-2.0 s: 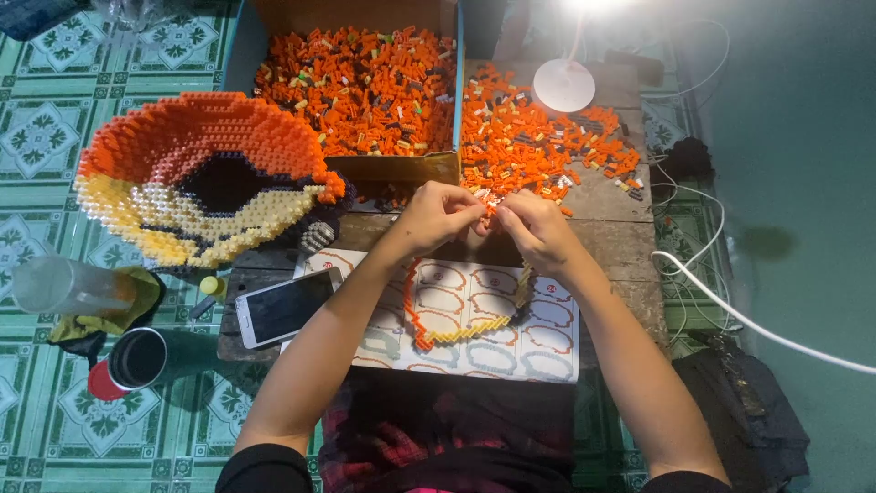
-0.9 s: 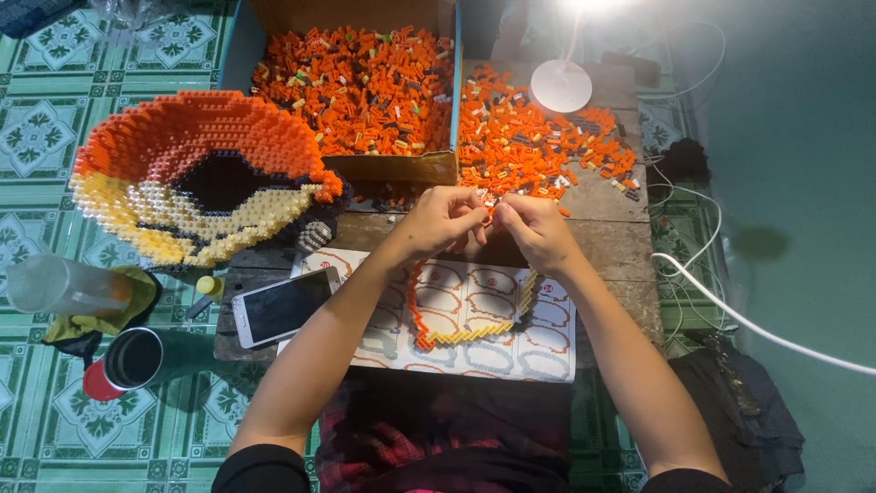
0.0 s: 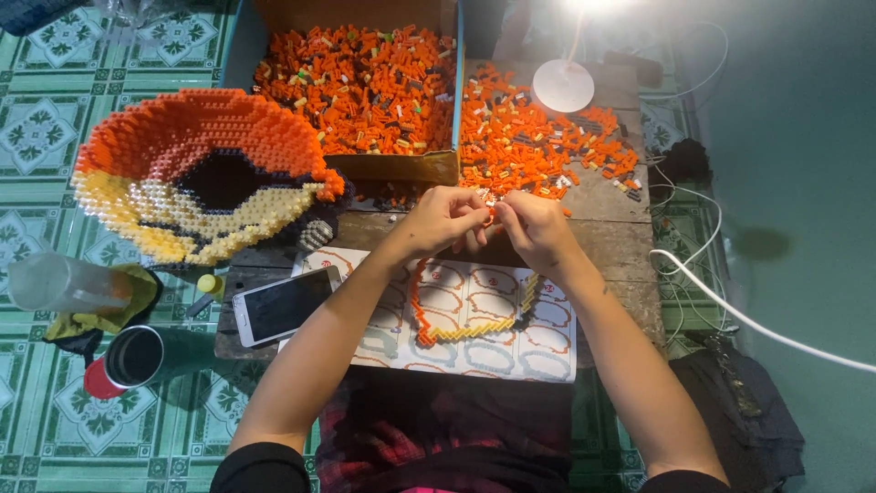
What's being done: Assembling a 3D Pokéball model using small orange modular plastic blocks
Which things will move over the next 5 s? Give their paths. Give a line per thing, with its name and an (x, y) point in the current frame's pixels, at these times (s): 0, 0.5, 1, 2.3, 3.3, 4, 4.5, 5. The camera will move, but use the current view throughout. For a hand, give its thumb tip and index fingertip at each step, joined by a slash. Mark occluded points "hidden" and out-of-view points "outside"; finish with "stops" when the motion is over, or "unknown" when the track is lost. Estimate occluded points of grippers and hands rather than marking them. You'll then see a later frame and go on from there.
orange, yellow and black block strip: (445, 334) (446, 327) (443, 331) (435, 314) (432, 313) (432, 308) stops
left hand: (490, 217)/(492, 225) (477, 211)/(492, 217) (488, 216)/(488, 233) (468, 204)/(487, 209) (478, 216)/(480, 230) (480, 206)/(482, 201) (481, 208)/(481, 201) (470, 209)/(484, 197)
right hand: (499, 203)/(503, 223) (503, 195)/(508, 216) (498, 205)/(502, 223) (506, 175)/(523, 199) (492, 198)/(500, 225) (483, 202)/(483, 222) (491, 203)/(485, 223) (495, 192)/(500, 208)

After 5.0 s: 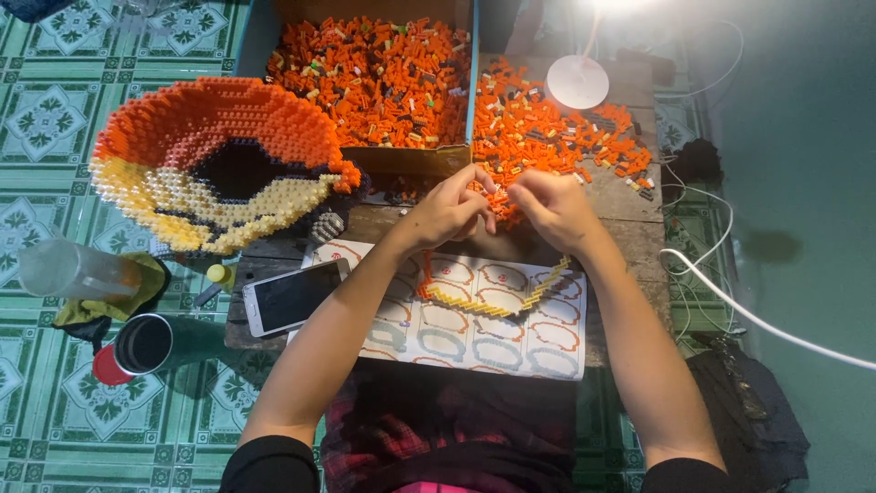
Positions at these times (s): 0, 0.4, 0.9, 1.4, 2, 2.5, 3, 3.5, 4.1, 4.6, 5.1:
left hand: (482, 204)/(495, 192) (483, 205)/(490, 194) (485, 205)/(494, 196) (486, 205)/(494, 191) (495, 206)/(498, 224) (488, 200)/(496, 215) (491, 214)/(495, 229) (494, 218)/(494, 228) (496, 222)/(501, 236) (494, 217)/(501, 230) (489, 217)/(497, 230)
right hand: (507, 188)/(511, 204) (511, 196)/(508, 222) (495, 209)/(492, 216) (511, 185)/(512, 196) (509, 191)/(508, 207) (519, 177)/(524, 199) (500, 197)/(499, 204) (499, 202)/(496, 210) (498, 210)/(501, 221) (509, 193)/(508, 200) (509, 188)/(515, 211)

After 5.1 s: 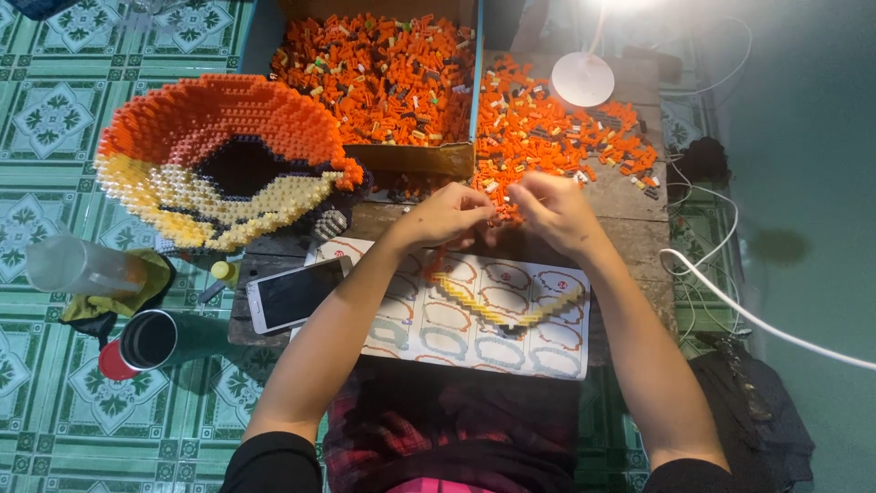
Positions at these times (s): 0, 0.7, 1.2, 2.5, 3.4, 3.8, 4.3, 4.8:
orange, yellow and black block strip: (452, 289) (453, 286) (455, 286) (459, 282) (459, 282) (467, 279) stops
left hand: (492, 215)/(500, 228) (493, 220)/(497, 232) (493, 221)/(500, 233) (482, 223)/(497, 202) (493, 225)/(504, 222) (489, 223)/(499, 189) (491, 220)/(510, 198) (493, 218)/(497, 211)
right hand: (512, 186)/(518, 209) (505, 202)/(514, 228) (514, 186)/(531, 207) (520, 182)/(532, 203) (508, 199)/(524, 217) (500, 203)/(511, 231) (522, 188)/(535, 213) (502, 201)/(514, 226)

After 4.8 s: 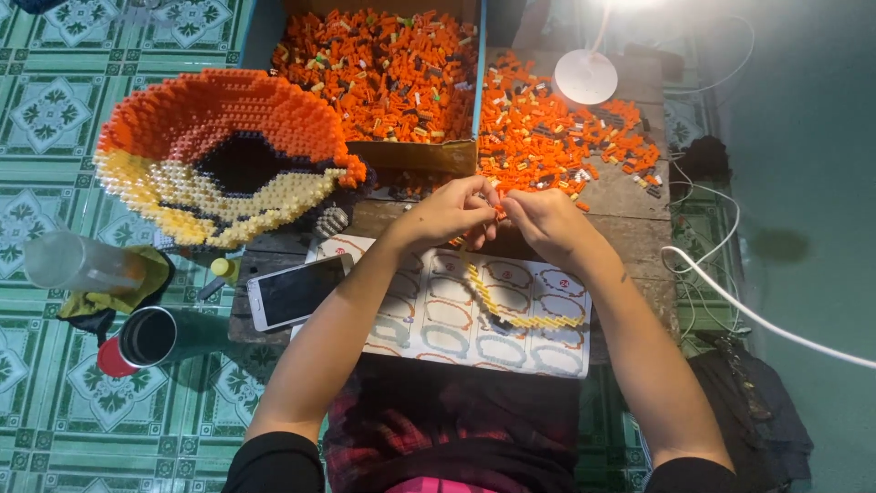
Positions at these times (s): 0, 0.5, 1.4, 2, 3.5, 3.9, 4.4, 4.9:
orange, yellow and black block strip: (475, 277) (468, 271) (465, 269) (459, 270) (470, 261) (468, 259) stops
left hand: (496, 215)/(500, 208) (497, 207)/(499, 206) (497, 212)/(497, 206) (493, 217)/(492, 215) (491, 209)/(504, 186) (494, 206)/(505, 184) (498, 204)/(500, 218) (496, 202)/(495, 216)
right hand: (505, 197)/(517, 223) (511, 198)/(514, 225) (504, 204)/(509, 215) (507, 201)/(512, 223) (503, 195)/(505, 194) (502, 198)/(501, 206) (508, 190)/(502, 214) (510, 189)/(508, 219)

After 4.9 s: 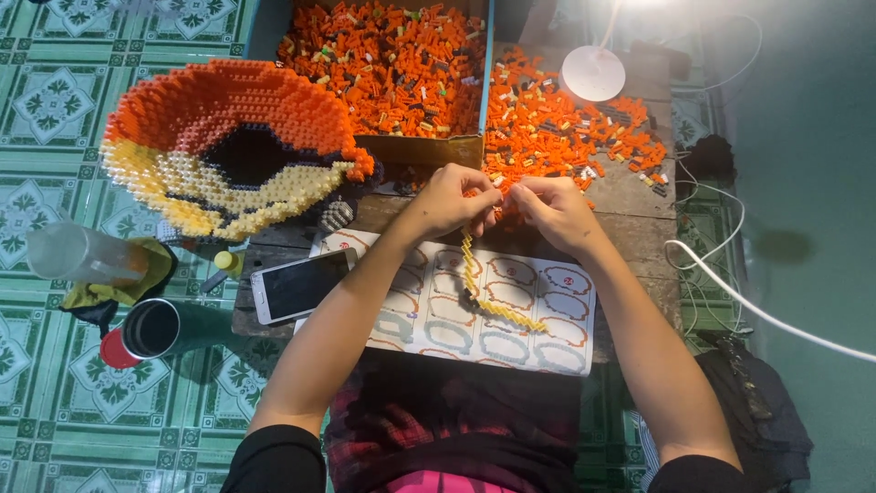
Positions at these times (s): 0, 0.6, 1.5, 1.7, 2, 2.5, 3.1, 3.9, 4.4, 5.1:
orange, yellow and black block strip: (468, 252) (466, 251) (467, 248) (470, 244) (460, 245) (467, 238) (463, 238) (466, 234) (462, 236) (444, 254)
left hand: (500, 198)/(499, 212) (487, 199)/(504, 188) (499, 203)/(504, 197) (500, 194)/(511, 188) (502, 199)/(510, 189) (496, 189)/(509, 184) stops
right hand: (514, 185)/(512, 215) (511, 190)/(514, 208) (525, 177)/(540, 201) (515, 182)/(522, 202) (516, 190)/(511, 209) (524, 174)/(534, 194) (510, 190)/(510, 214) (507, 192)/(505, 207) (507, 193)/(502, 208) (522, 182)/(520, 192)

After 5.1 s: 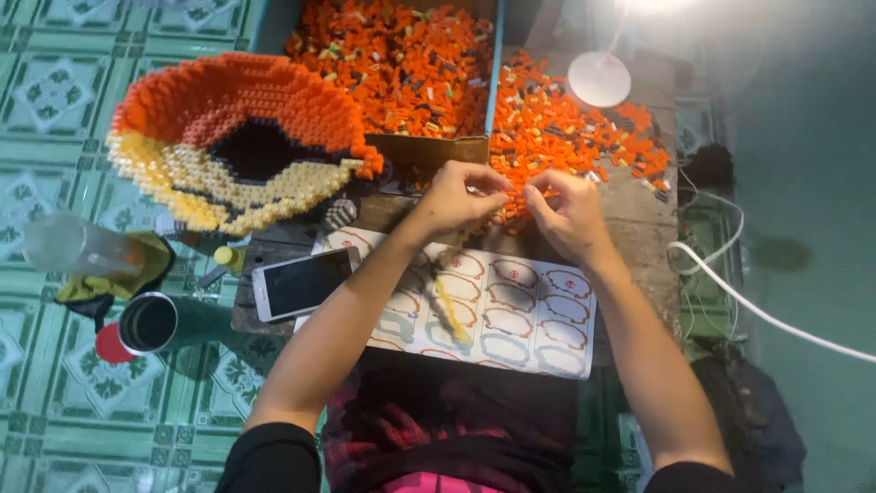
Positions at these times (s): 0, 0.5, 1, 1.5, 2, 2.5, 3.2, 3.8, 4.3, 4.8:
orange, yellow and black block strip: (445, 252) (421, 257) (432, 243) (428, 243) (420, 247) (413, 254) (418, 250) (424, 244) stops
left hand: (505, 196)/(512, 181) (506, 207)/(511, 182) (503, 221)/(508, 223) (504, 222)/(508, 226) (505, 225)/(505, 226) (505, 229)/(506, 231) (497, 220)/(506, 215) (492, 206)/(509, 199) (493, 209)/(499, 200) (493, 206)/(497, 196)
right hand: (525, 183)/(522, 192) (513, 193)/(516, 202) (511, 203)/(514, 226) (506, 200)/(517, 226) (512, 203)/(516, 224) (511, 214)/(513, 228) (512, 205)/(519, 208) (507, 205)/(508, 197) (508, 201)/(502, 189) (504, 197)/(500, 187)

